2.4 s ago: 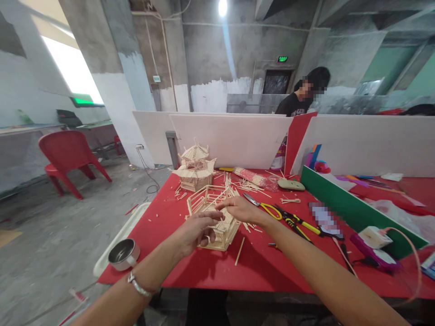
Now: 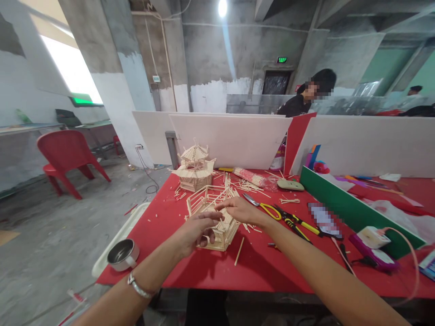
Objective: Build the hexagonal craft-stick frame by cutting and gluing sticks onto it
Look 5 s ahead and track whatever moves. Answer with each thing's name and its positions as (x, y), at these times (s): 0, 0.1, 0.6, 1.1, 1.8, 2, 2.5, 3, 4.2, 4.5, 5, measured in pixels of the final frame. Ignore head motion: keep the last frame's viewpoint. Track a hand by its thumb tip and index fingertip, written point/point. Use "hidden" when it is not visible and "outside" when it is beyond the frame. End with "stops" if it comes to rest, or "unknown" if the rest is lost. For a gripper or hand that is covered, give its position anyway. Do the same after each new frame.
short wooden stick: (239, 251) (239, 251) (239, 251) (239, 251) (239, 251) (239, 251) (247, 227) (227, 221) (212, 213) hidden hidden
left hand: (218, 223)/(223, 217) (218, 223)/(223, 217) (218, 223)/(223, 217) (215, 219)/(215, 211) (236, 248)/(237, 248) (237, 247)/(237, 247) (251, 240)/(248, 246) (228, 230)/(225, 226) (207, 226)/(211, 204) (210, 215)/(210, 203) (262, 255)/(268, 246)
right hand: (231, 212)/(213, 210) (231, 212)/(213, 210) (230, 212)/(213, 210) (235, 195)/(229, 193) (251, 206)/(251, 202) (249, 202)/(250, 198) (252, 222)/(249, 211) (229, 217)/(224, 215) (218, 215)/(213, 214) (235, 200)/(232, 198) (244, 207)/(245, 206)

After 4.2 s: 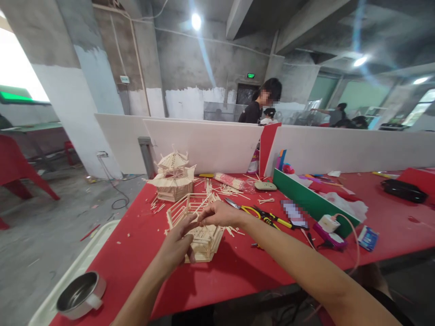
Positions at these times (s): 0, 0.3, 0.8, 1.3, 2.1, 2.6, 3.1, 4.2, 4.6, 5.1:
long wooden stick: hidden hidden hidden hidden hidden hidden (238, 215) (243, 202) (229, 230) (197, 235)
left hand: (192, 238)/(195, 214) (196, 226)/(194, 213) (249, 259)/(253, 249) (233, 250)/(236, 237) (230, 244)/(234, 237) (233, 235)/(233, 229) (232, 205)/(232, 203) (232, 240)/(243, 231) (185, 211)/(182, 211) (188, 201)/(185, 206)
right hand: (203, 225)/(198, 225) (219, 207)/(217, 206) (228, 213)/(228, 212) (233, 211)/(231, 209) (227, 214)/(229, 210) (229, 205)/(230, 204) (247, 221)/(242, 228) (237, 211)/(226, 223) (231, 238)/(223, 231) (195, 259)/(185, 259)

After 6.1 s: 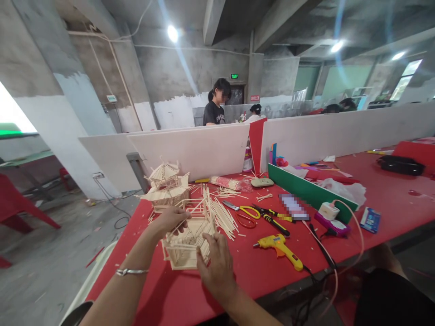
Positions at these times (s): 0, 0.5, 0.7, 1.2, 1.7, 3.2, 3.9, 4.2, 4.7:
long wooden stick: (198, 246) (211, 233) (209, 235) (211, 242) (216, 245) (212, 248) (207, 237) stops
left hand: (197, 214)/(188, 223) (204, 211)/(198, 218) stops
right hand: (203, 251)/(205, 234) (224, 253)/(222, 266) (220, 256)/(220, 271) (218, 262)/(213, 262) (219, 253)/(213, 245) (222, 259)/(219, 254) (217, 247)/(217, 257) (217, 246)/(221, 257) (215, 244)/(221, 256)

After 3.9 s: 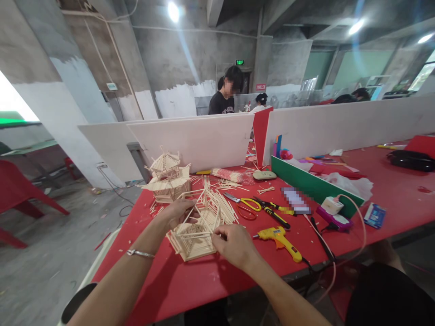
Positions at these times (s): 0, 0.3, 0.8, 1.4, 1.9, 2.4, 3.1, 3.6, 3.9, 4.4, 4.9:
long wooden stick: (207, 227) (207, 227) (206, 226) (205, 227) (206, 228) (207, 228) (207, 229) (214, 235) stops

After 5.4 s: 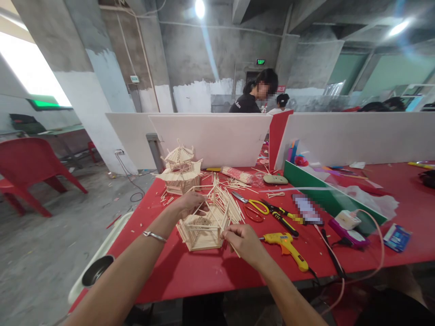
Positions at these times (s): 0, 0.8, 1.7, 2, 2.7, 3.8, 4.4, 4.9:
long wooden stick: (223, 229) (223, 229) (223, 229) (223, 229) (226, 227) (262, 243) (256, 226) (262, 219)
thin pale pink strip: (292, 189) (292, 189) (292, 189) (292, 189) (292, 189) (292, 189) (251, 204) (246, 155)
left hand: (212, 198)/(206, 203) (212, 198)/(206, 203) (210, 196)/(206, 201) (212, 198)/(206, 202) (216, 200)/(219, 198) (258, 250)/(258, 258) (254, 233)/(255, 240) (262, 225)/(261, 232)
right hand: (224, 234)/(225, 245) (224, 234)/(223, 244) (225, 233)/(223, 244) (224, 234)/(223, 244) (228, 232)/(229, 246) (276, 218)/(273, 221) (241, 191)/(245, 192) (260, 165)/(261, 166)

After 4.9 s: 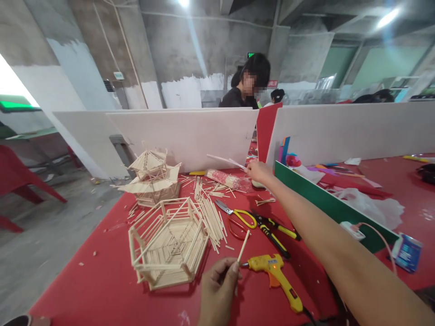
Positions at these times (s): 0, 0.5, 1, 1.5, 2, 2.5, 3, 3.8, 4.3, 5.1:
long wooden stick: (242, 251) (234, 250) (223, 282) (206, 272) (216, 268) (210, 279) (217, 289) (223, 300) (223, 306) (218, 292)
black and yellow pliers: (270, 229) (270, 229) (270, 229) (278, 231) (278, 221) (244, 325) (229, 325) outside stops
thin pale pink strip: (228, 161) (239, 175) hidden hidden hidden hidden hidden hidden hidden hidden
left hand: (239, 264)/(241, 269) (235, 262)/(235, 265) (223, 304)/(222, 293) (206, 284)/(207, 279) (220, 282)/(218, 274) (204, 301)/(207, 299) (206, 311)/(211, 318) (209, 324)/(217, 325) outside (206, 311)/outside
right hand: (246, 171)/(247, 172) (251, 225)/(252, 228) (251, 246)/(250, 235) (254, 234)/(254, 217) (282, 238)/(280, 226) outside outside/(225, 305) outside/(220, 315) outside/(225, 312) outside

